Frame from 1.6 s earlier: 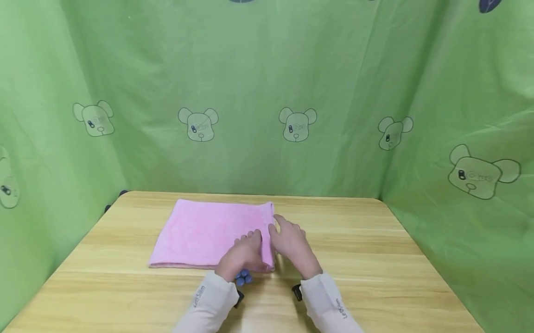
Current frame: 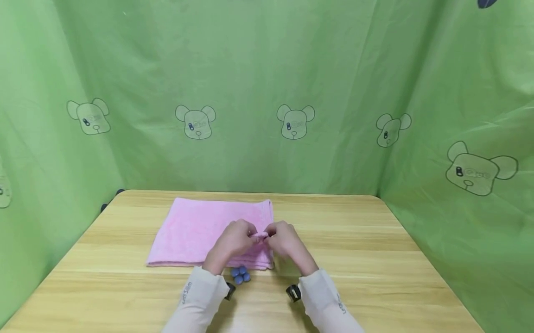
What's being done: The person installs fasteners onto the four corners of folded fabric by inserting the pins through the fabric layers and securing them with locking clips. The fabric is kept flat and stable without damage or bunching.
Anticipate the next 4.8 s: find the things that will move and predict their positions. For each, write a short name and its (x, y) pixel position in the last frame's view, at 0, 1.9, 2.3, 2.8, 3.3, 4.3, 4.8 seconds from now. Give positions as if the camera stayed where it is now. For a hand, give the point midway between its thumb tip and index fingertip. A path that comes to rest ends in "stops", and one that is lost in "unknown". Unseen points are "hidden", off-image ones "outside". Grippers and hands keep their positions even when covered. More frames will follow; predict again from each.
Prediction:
small clear-headed pin: hidden (284, 249) (284, 247) (281, 237) (267, 234) (260, 236) hidden
left hand: (272, 240) (268, 233) stops

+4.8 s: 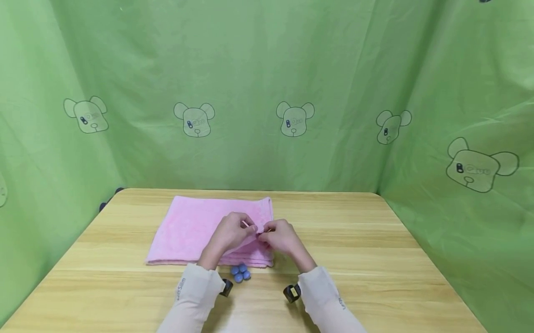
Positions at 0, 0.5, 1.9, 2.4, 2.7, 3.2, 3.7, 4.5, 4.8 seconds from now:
round blue locking clip: (235, 271) (235, 271) (235, 271) (235, 271) (235, 271) hidden hidden (241, 233) (244, 224)
left hand: (269, 228) (268, 233) (267, 234) (259, 238) (250, 252) (248, 264) (249, 264) (255, 233) (259, 222)

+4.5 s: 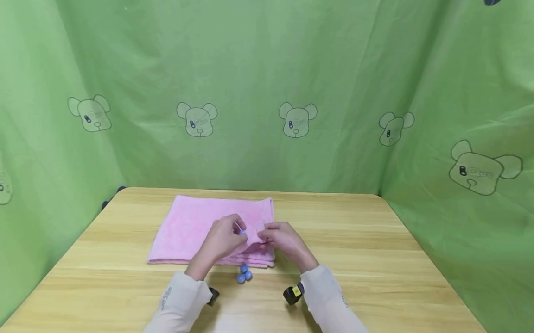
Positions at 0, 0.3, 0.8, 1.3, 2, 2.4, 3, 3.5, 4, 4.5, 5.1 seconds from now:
round blue locking clip: (243, 233) (246, 224) (249, 224) (249, 224) (250, 223) (253, 226) (253, 228) (254, 230) (254, 229) (253, 230) (231, 212)
left hand: (257, 233) (261, 223) (264, 221) (264, 222) (265, 222) (267, 225) (265, 225) (266, 227) (267, 229) (266, 236) (246, 219)

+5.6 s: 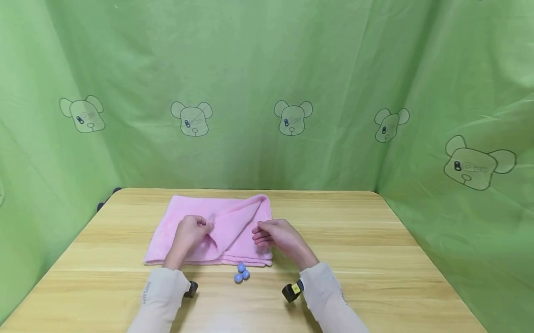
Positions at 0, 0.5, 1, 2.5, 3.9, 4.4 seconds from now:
left hand: (226, 227) (223, 227) (236, 219) (260, 253) (254, 242) (268, 232)
right hand: (269, 227) (269, 227) (269, 228) (270, 238) (276, 238) (274, 231)

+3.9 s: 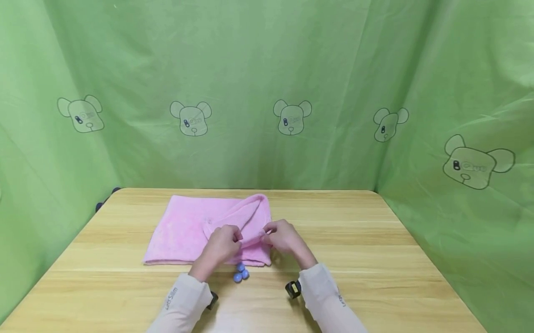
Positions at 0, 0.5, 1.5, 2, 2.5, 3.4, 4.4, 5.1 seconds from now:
small clear-headed pin: hidden hidden hidden (276, 247) (278, 246) (259, 230) (255, 231) hidden
left hand: (253, 242) (268, 231) (263, 229) (262, 228) (262, 228) (263, 229) (262, 224) (266, 226)
right hand: (275, 237) (273, 230) (288, 235) (294, 251) (301, 248) (273, 231) (269, 233) (266, 236)

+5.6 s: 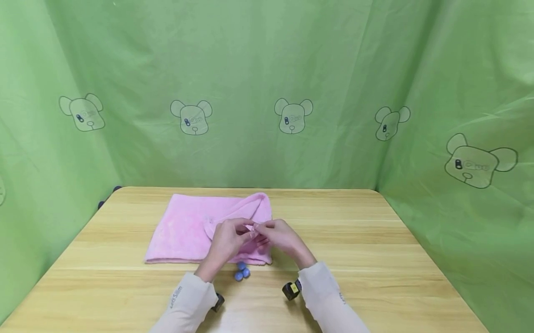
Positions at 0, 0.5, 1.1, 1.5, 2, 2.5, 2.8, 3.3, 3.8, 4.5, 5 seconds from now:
round blue locking clip: (246, 273) (246, 273) (246, 273) (246, 273) (246, 273) (246, 273) (246, 275) hidden hidden (244, 264) (243, 228)
left hand: (269, 229) (266, 229) (266, 230) (266, 232) (258, 242) (260, 270) (260, 270) (263, 271) (263, 270) (260, 259) (258, 227)

